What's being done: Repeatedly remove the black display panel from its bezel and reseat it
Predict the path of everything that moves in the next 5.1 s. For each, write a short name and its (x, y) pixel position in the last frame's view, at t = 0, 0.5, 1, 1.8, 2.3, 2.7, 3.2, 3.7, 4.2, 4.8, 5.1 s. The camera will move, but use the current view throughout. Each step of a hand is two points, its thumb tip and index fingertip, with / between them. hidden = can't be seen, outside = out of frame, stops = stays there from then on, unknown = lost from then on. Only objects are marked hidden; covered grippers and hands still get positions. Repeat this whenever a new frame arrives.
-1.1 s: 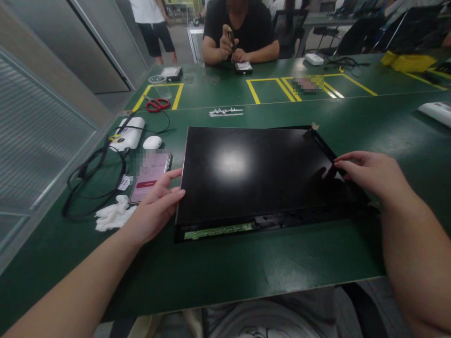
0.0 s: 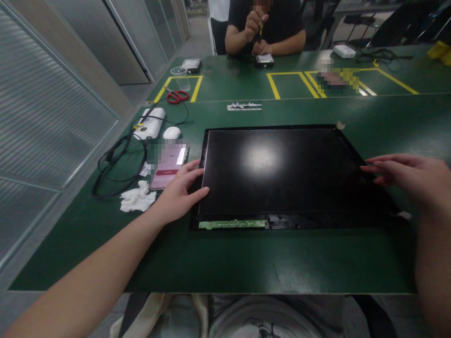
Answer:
left hand: (209, 188)/(211, 172) (209, 190)/(210, 172) (211, 190)/(208, 174) (214, 191)/(208, 175) (212, 193)/(208, 175) (210, 195)/(209, 170) (211, 194)/(211, 170) (212, 194)/(212, 172) (212, 193)/(211, 172) (223, 238)/(233, 191) (220, 237)/(239, 200)
right hand: (375, 167)/(370, 163) (375, 168)/(370, 164) (375, 167)/(369, 164) (373, 166)/(369, 164) (373, 167)/(369, 164) (372, 166)/(368, 164) (374, 167)/(369, 164) (371, 166)/(366, 164) (371, 166)/(365, 164) (365, 165)/(363, 159) (351, 166)/(349, 158)

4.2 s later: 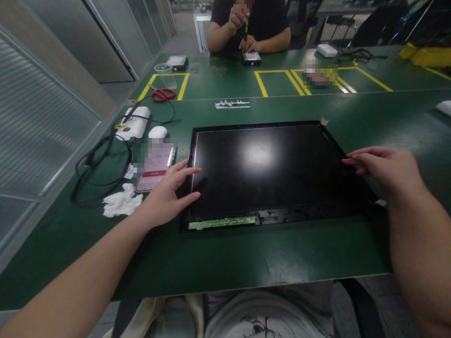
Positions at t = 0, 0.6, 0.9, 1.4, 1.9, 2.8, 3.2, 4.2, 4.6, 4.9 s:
left hand: (202, 192)/(201, 172) (214, 237)/(223, 189) (211, 237)/(229, 198) (212, 233)/(229, 199) (213, 232)/(228, 197) (211, 233)/(227, 195) (209, 232)/(224, 194) (209, 230)/(224, 194) (211, 234)/(223, 194) (206, 200)/(208, 175)
right hand: (352, 160)/(347, 158) (347, 159)/(345, 153) (335, 160)/(333, 153) (328, 165)/(326, 161) (350, 171)/(326, 159) (345, 165)/(347, 166) (343, 165)/(348, 158) (336, 169)/(342, 158) (335, 167)/(344, 156) (340, 161)/(348, 152)

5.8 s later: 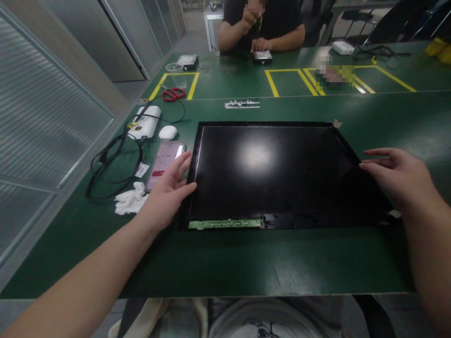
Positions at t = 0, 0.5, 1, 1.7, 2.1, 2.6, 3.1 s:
black display panel: (276, 169) (273, 172) (268, 170) (267, 170) (267, 171) (268, 170) (272, 161)
left hand: (201, 184)/(192, 152) (200, 182)/(190, 161) (196, 179)/(186, 156) (197, 180)/(202, 155) (205, 186)/(205, 159) (202, 188)/(197, 158) (200, 193)/(192, 152)
right hand: (356, 166)/(360, 158) (352, 168)/(351, 168) (350, 168)/(347, 167) (347, 169)/(345, 166) (349, 168)/(345, 166) (350, 167)/(346, 163) (355, 159)/(355, 158)

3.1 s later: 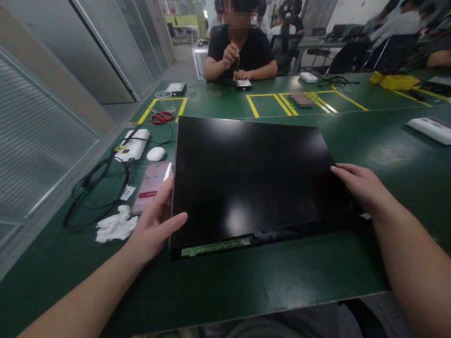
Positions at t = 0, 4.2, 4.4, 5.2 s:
black display panel: (255, 177) hidden (367, 147) (343, 136)
left hand: (187, 213)/(179, 174) (174, 191)/(201, 196) (174, 193)/(201, 196) (169, 185)/(192, 184)

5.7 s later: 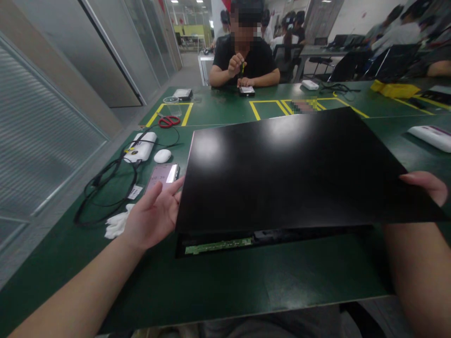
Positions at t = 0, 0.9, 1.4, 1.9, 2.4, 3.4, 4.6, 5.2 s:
black display panel: (289, 171) (247, 186) (249, 189) (254, 192) (256, 191) stops
left hand: (170, 183)/(194, 178) (175, 190)/(180, 176) (180, 197)/(189, 172) (189, 201)/(192, 176) (191, 202)/(189, 183) (192, 197)/(196, 179) (195, 199)/(201, 180) (195, 201)/(200, 180)

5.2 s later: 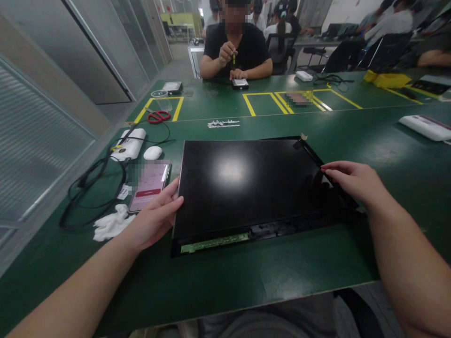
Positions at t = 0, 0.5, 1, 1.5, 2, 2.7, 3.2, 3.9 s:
right hand: (325, 171)/(322, 171) (326, 170)/(321, 169) (333, 160)/(322, 166) (325, 169)/(321, 170) stops

